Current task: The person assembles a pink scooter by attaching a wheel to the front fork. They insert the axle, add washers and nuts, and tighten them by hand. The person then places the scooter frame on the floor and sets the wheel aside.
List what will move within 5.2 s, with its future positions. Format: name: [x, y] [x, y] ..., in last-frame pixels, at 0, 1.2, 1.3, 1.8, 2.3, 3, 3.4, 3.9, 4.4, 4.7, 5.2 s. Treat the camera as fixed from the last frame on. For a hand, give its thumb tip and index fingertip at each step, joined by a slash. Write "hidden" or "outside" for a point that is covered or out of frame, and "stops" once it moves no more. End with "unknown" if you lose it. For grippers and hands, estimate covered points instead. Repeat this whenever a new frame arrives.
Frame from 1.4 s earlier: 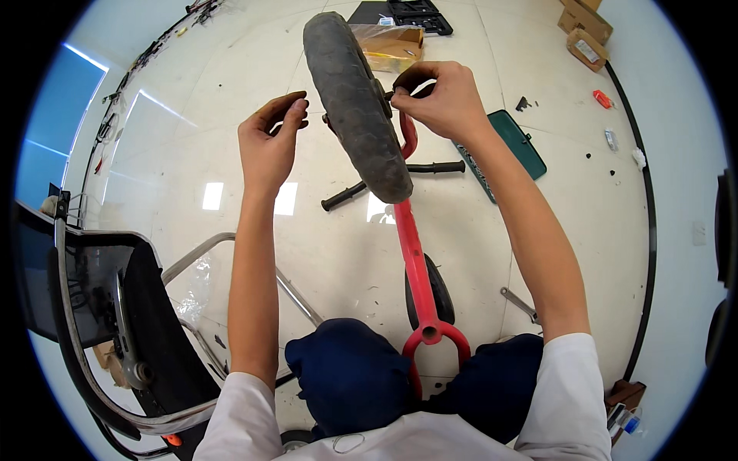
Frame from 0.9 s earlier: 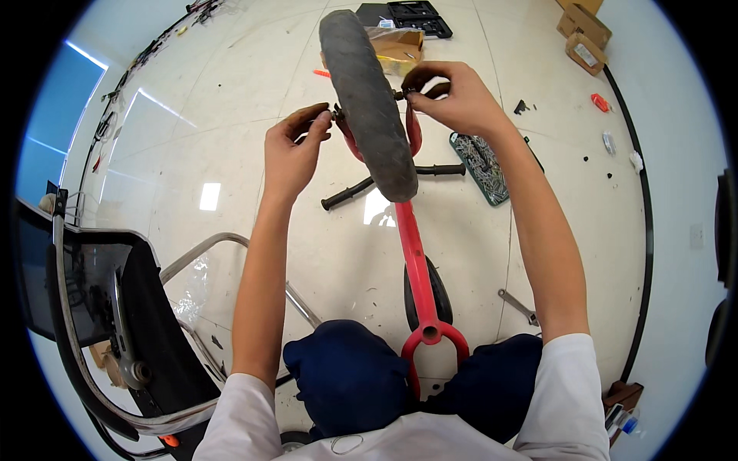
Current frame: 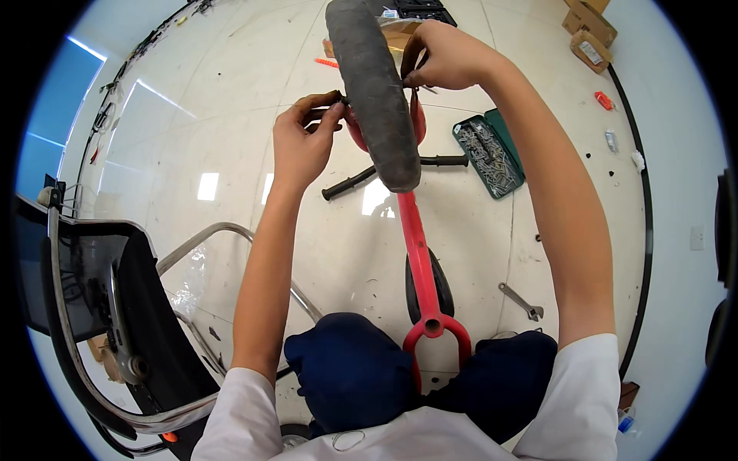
black scooter wheel with axle: [375, 92] [382, 95] [381, 93] [376, 93] [366, 94] [350, 92] [365, 94] [366, 44] [354, 54] [367, 66] [374, 85]
left hand: [339, 107]/[337, 97] [339, 110]/[338, 99] [331, 107]/[338, 103] [329, 93]/[339, 112] [319, 122]/[333, 143] [317, 187]/[311, 198] [379, 55]/[349, 57] outside outside [394, 8]/[370, 11] [402, 34]/[376, 40]
right hand: [411, 80]/[412, 72] [411, 92]/[409, 84] [422, 79]/[422, 72] [416, 72]/[418, 82] [431, 77]/[418, 95] [395, 80]/[396, 86] [394, 80]/[401, 89] [402, 19]/[403, 35] [411, 43]/[412, 40] [411, 57]/[409, 48] [413, 76]/[409, 69]

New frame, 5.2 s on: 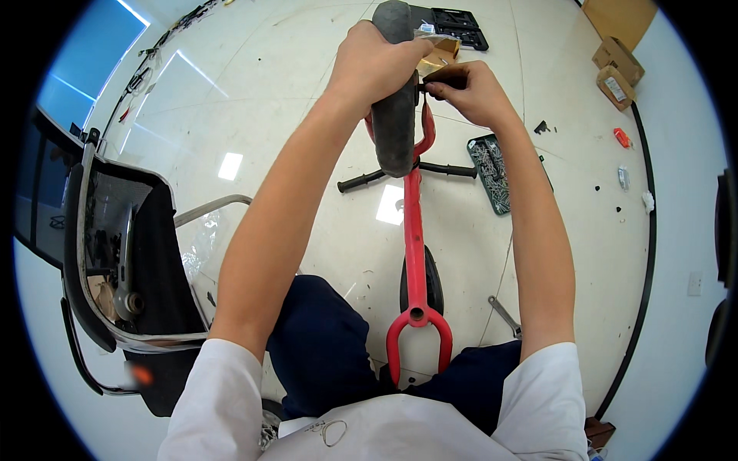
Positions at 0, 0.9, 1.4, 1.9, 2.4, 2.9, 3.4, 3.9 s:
black scooter wheel with axle: [394, 90] [400, 94] [401, 96] [404, 97] [407, 98] [409, 91] stops
left hand: [421, 50]/[401, 52] [438, 45]/[413, 51] [438, 37]/[405, 46] [433, 34]/[403, 49] [455, 63]/[420, 64] [360, 82]/[359, 87] [361, 93]/[362, 94] [367, 99]/[367, 90]

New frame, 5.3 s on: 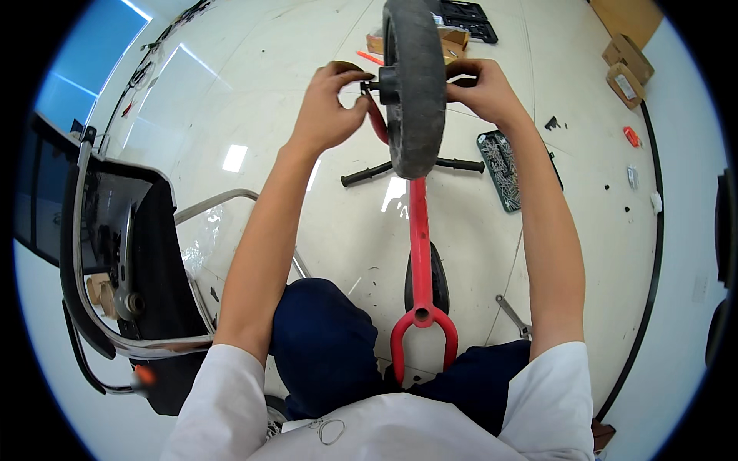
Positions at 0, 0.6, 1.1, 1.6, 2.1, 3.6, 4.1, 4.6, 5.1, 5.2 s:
black scooter wheel with axle: [413, 86] [418, 84] [419, 83] [422, 85] [422, 84] [470, 66] [496, 57] [496, 55] [498, 54] [502, 57]
left hand: [360, 95]/[369, 74] [360, 89]/[367, 74] [358, 86]/[361, 81] [363, 89]/[365, 85] [359, 89]/[362, 84] [426, 10]/[415, 26] [441, 11]/[420, 37] [444, 17]/[420, 25] [432, 19]/[406, 39] [442, 11]/[409, 44]
right hand: [441, 88]/[438, 79] [443, 87]/[442, 78] [443, 86]/[444, 78] [447, 86]/[447, 81] [446, 84]/[446, 79] [482, 38]/[456, 58] [490, 44]/[474, 41] [490, 37]/[485, 35] [499, 28]/[472, 40] [496, 32]/[478, 40]

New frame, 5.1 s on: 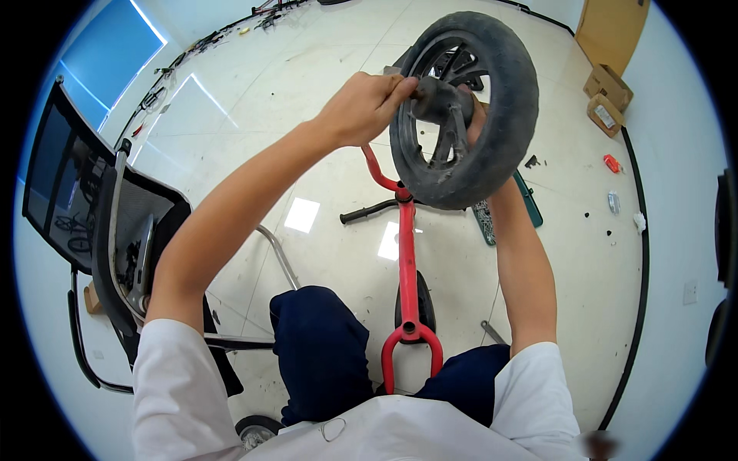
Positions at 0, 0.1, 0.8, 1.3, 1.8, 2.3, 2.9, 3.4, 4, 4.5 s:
black scooter wheel with axle: [464, 109] [468, 111] [462, 113] [422, 112] [398, 131] [406, 124] [481, 123] [521, 237] [503, 252] [478, 294]
left hand: [412, 86]/[394, 102] [419, 80]/[396, 106] [398, 87]/[394, 109] [364, 117]/[368, 119] [358, 136]/[358, 137] [358, 127]/[367, 134] [432, 102]/[440, 131] [500, 230]/[490, 233] [484, 244]/[474, 260] [460, 294]/[459, 288]
right hand: [464, 88]/[446, 99] [465, 90]/[452, 97] [460, 95]/[454, 100] [419, 102]/[417, 96] [409, 111]/[426, 130] [423, 111]/[422, 118] [521, 110]/[519, 129] [534, 224]/[528, 239] [527, 233]/[521, 257] [499, 284]/[492, 305]

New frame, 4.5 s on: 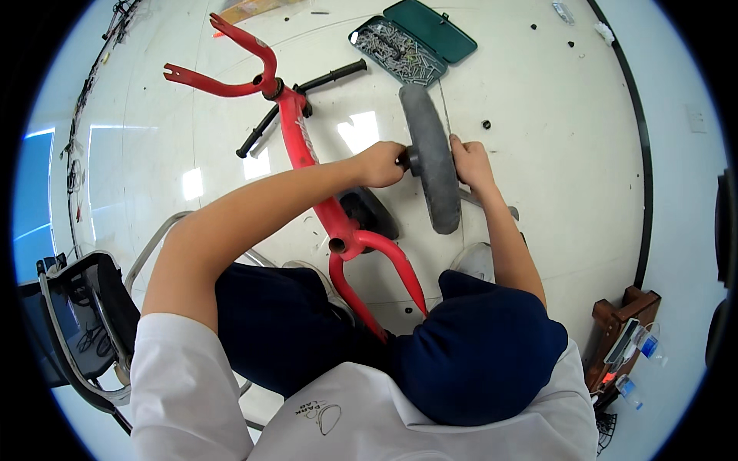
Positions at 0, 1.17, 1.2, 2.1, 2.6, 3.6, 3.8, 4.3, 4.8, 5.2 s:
black scooter wheel with axle: [430, 158] [428, 129] [425, 127] [413, 122] [429, 121] [461, 130] [460, 131] [437, 131] [440, 123] [441, 108]
left hand: [405, 168]/[404, 161] [434, 149]/[432, 125] [437, 148]/[434, 125] [432, 145]/[427, 128] [442, 142]/[437, 123] [415, 128]/[415, 126] [417, 135]/[414, 132] [406, 140]/[399, 139] [407, 132]/[398, 131] [407, 116]/[400, 115]
right hand: [452, 136]/[457, 164] [457, 112]/[456, 141] [458, 111]/[456, 141] [447, 114]/[448, 119] [471, 205]/[480, 198] [463, 137]/[468, 121] [463, 137]/[465, 127] [458, 119]/[454, 132] [465, 110]/[465, 142] [465, 92]/[462, 119]

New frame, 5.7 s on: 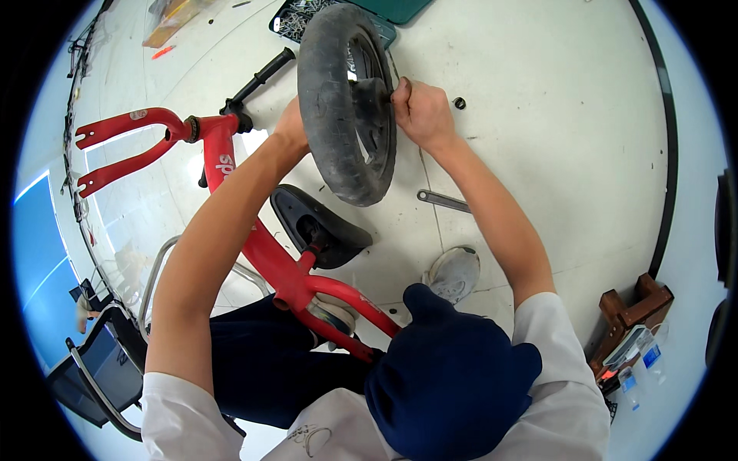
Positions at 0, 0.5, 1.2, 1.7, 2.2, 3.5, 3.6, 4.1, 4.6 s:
black scooter wheel with axle: [348, 104] [361, 108] [387, 115] [405, 112] [430, 129] [425, 156] [425, 154] stops
left hand: [346, 122]/[348, 107] [358, 122]/[359, 108] [360, 124]/[347, 121] [363, 130]/[354, 128] [377, 131]/[377, 126] [379, 161]/[375, 147] [384, 164]/[381, 147] [380, 162]/[377, 145] [376, 154]/[372, 138]
right hand: [392, 85]/[398, 92] [414, 97]/[414, 117] [423, 114]/[428, 125] [445, 121]/[438, 113] [455, 144]/[454, 120] [446, 163]/[447, 150] stops

